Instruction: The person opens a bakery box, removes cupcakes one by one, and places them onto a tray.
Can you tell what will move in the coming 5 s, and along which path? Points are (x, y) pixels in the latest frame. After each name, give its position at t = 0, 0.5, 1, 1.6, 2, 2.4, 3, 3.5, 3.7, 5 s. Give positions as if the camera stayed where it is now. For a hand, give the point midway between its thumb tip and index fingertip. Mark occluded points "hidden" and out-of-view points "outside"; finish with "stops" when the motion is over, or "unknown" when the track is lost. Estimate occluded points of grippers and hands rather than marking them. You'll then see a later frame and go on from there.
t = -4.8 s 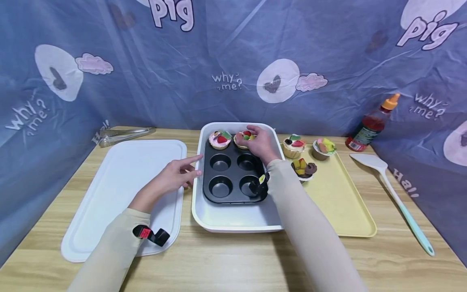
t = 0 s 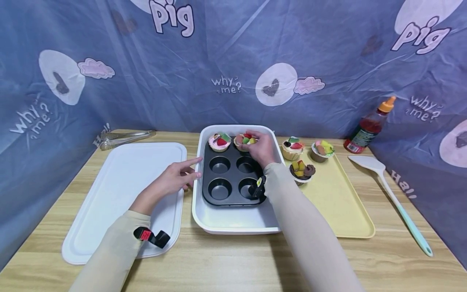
cream cupcake with mixed fruit topping: (246, 142) (247, 141) (247, 140) (250, 134) (257, 133) (262, 135) (268, 136) (284, 136) (295, 135) (336, 158)
right hand: (247, 140) (249, 136) (248, 136) (252, 128) (260, 126) (265, 129) (271, 131) (287, 129) (298, 129) (343, 153)

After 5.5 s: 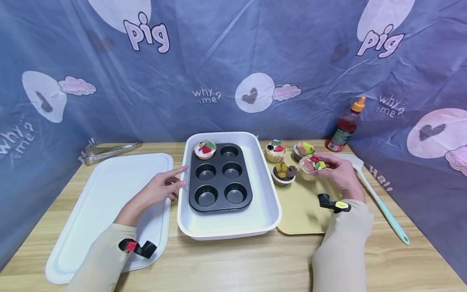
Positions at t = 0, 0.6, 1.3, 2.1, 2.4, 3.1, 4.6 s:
right hand: (319, 164) (319, 168) (321, 167) (325, 146) (317, 136) (260, 127) (202, 131)

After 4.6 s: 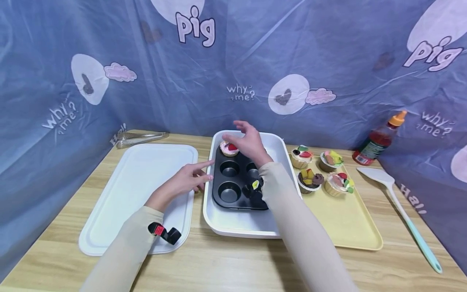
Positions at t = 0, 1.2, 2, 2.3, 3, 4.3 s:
right hand: (232, 128) (232, 143) (231, 146) (231, 146) (232, 146) (236, 143)

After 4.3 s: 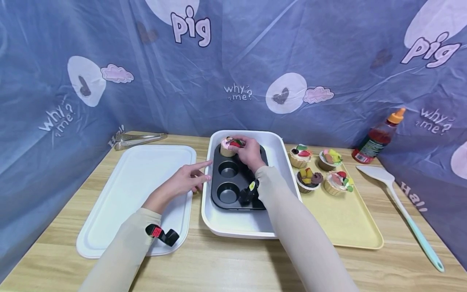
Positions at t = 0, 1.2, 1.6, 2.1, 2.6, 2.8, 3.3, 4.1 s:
pink frosted strawberry cupcake: (232, 146) (241, 136) (264, 141) (301, 165) (324, 195) (324, 204) (322, 213) (323, 215)
right hand: (234, 143) (245, 130) (270, 138) (309, 167) (331, 197) (330, 207) (324, 217) (327, 219)

